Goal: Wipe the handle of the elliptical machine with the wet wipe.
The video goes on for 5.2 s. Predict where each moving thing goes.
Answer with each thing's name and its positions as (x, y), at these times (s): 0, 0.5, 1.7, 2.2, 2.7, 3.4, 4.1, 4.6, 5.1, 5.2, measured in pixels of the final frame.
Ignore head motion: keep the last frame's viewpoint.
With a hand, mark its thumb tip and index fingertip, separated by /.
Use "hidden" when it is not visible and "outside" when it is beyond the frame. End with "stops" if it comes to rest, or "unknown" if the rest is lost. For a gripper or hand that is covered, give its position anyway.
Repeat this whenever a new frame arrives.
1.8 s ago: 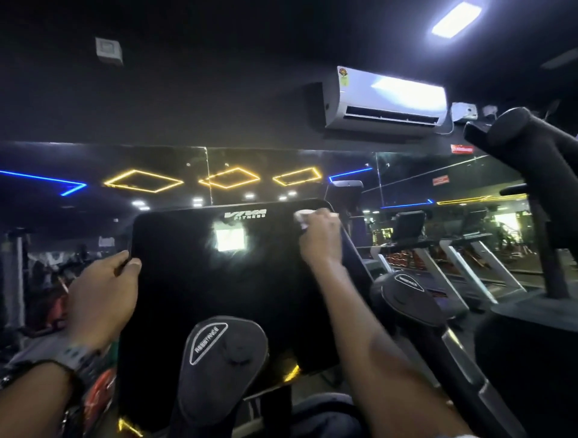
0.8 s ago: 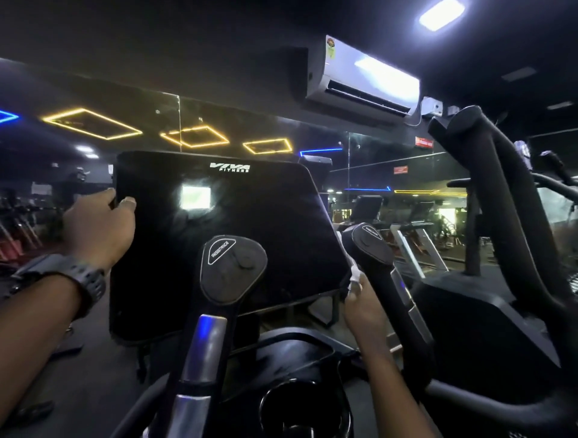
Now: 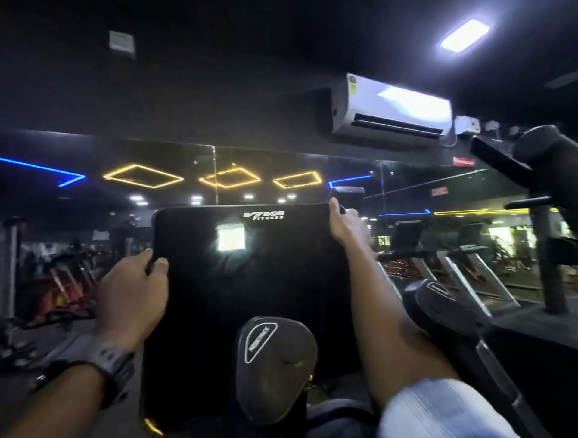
white wet wipe: hidden hidden (208, 207) (149, 226) (151, 231) (272, 288) (388, 343) (388, 287) (365, 242) (367, 250)
left hand: (161, 258)/(157, 255) (187, 255)/(161, 247) (226, 251)/(218, 245) (192, 252)/(188, 249) (137, 241)/(142, 247) (187, 363)/(197, 357) (267, 402)/(267, 369) (294, 368)/(275, 355) (336, 284)/(330, 271) (337, 274)/(332, 259)
right hand: (336, 198)/(350, 216) (320, 192)/(330, 204) (205, 202)/(211, 208) (155, 215)/(152, 214) (151, 273)/(154, 267) outside (411, 367)/(403, 364) (390, 300)/(388, 296) (358, 248)/(364, 246) (363, 250)/(369, 254)

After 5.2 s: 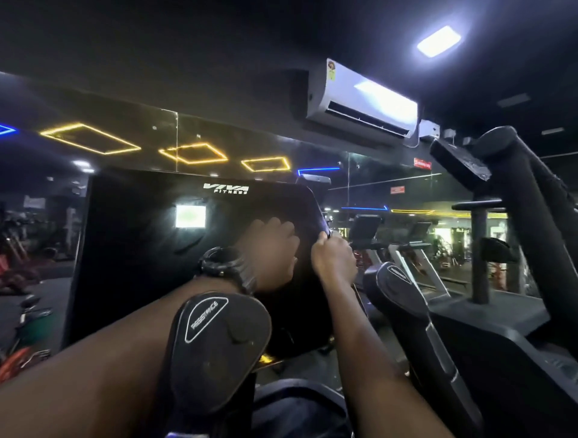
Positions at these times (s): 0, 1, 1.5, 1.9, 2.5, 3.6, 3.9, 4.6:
white wet wipe: (330, 234) (241, 249) outside hidden hidden hidden hidden hidden
left hand: (299, 255)/(295, 240) (232, 283)/(230, 266) outside unknown
right hand: (327, 234)/(331, 239) (251, 280)/(247, 286) outside unknown

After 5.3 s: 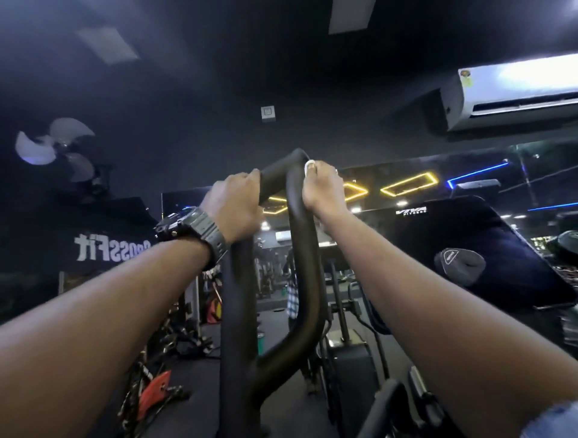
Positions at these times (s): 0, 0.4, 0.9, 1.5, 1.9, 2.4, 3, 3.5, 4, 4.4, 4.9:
white wet wipe: (310, 166) (312, 178) (284, 178) (278, 208) (275, 222) (311, 192) (317, 187) (306, 146) (241, 169) (224, 200) (238, 217)
left hand: (258, 204)/(257, 184) (257, 204)/(255, 190) (253, 199)/(253, 189) (255, 201)/(255, 189) (261, 206)/(257, 187) (267, 194)/(263, 181) (290, 177)/(289, 169) (279, 176)/(286, 168) (215, 214)/(229, 210) (188, 196)/(222, 212) (219, 233)/(230, 222)
right hand: (315, 166)/(301, 176) (311, 176)/(302, 191) (293, 188)/(290, 176) (284, 206)/(277, 203) (301, 222)/(282, 218) (318, 210)/(313, 207) (310, 204)/(302, 201) (300, 148)/(297, 162) (251, 179)/(243, 173) (224, 196)/(233, 196) (238, 220)/(242, 213)

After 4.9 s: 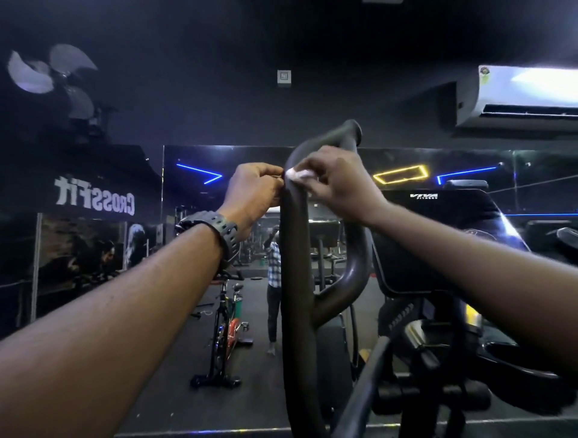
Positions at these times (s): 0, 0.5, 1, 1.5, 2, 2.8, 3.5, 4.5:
white wet wipe: (299, 174) (279, 239) (294, 278) (306, 295) (330, 294) (354, 239) (357, 228) (312, 333)
left hand: (280, 187)/(289, 178) (276, 196)/(286, 179) (278, 200)/(285, 179) (285, 235)/(292, 218) (298, 270)/(305, 256) (336, 303)/(336, 276) (338, 295)/(341, 282) (306, 297)/(320, 286)
right hand: (300, 177)/(302, 172) (297, 238)/(282, 231) (308, 286)/(293, 277) (312, 300)/(304, 295) (342, 302)/(337, 294) (358, 249)/(354, 237) (367, 238)/(358, 227) (313, 374)/(306, 330)

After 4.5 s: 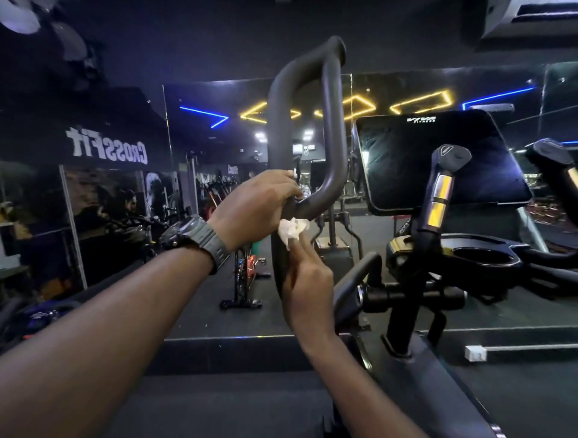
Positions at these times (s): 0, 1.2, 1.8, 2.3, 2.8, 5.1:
white wet wipe: (293, 230) (297, 274) (307, 319) (324, 304) (338, 293) (367, 259)
left hand: (287, 202)/(299, 194) (289, 270)/(292, 248) (284, 302)/(288, 279) (312, 312)/(318, 308) (323, 330)/(326, 326) (370, 288)/(363, 279)
right hand: (294, 258)/(287, 228) (299, 277)/(300, 260) (299, 321)/(312, 294) (320, 323)/(313, 297) (344, 294)/(331, 278) (370, 255)/(367, 252)

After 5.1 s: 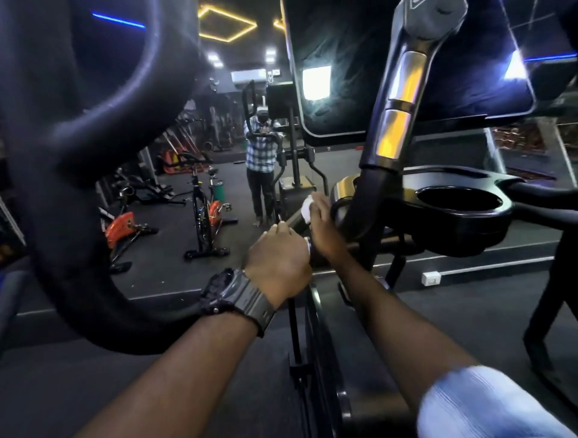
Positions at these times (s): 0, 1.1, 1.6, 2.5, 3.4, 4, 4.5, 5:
white wet wipe: (308, 209) (278, 243) (190, 323) (29, 300) (39, 107) (70, 107) (93, 108) (83, 19)
left hand: (298, 256)/(292, 242) (271, 259)/(271, 254) (138, 362)/(158, 361) (43, 310)/(42, 300) (62, 122)/(38, 123) unknown
right hand: (310, 203)/(309, 198) (268, 240)/(254, 250) (194, 316)/(135, 322) (14, 335)/(74, 281) outside/(52, 81) unknown

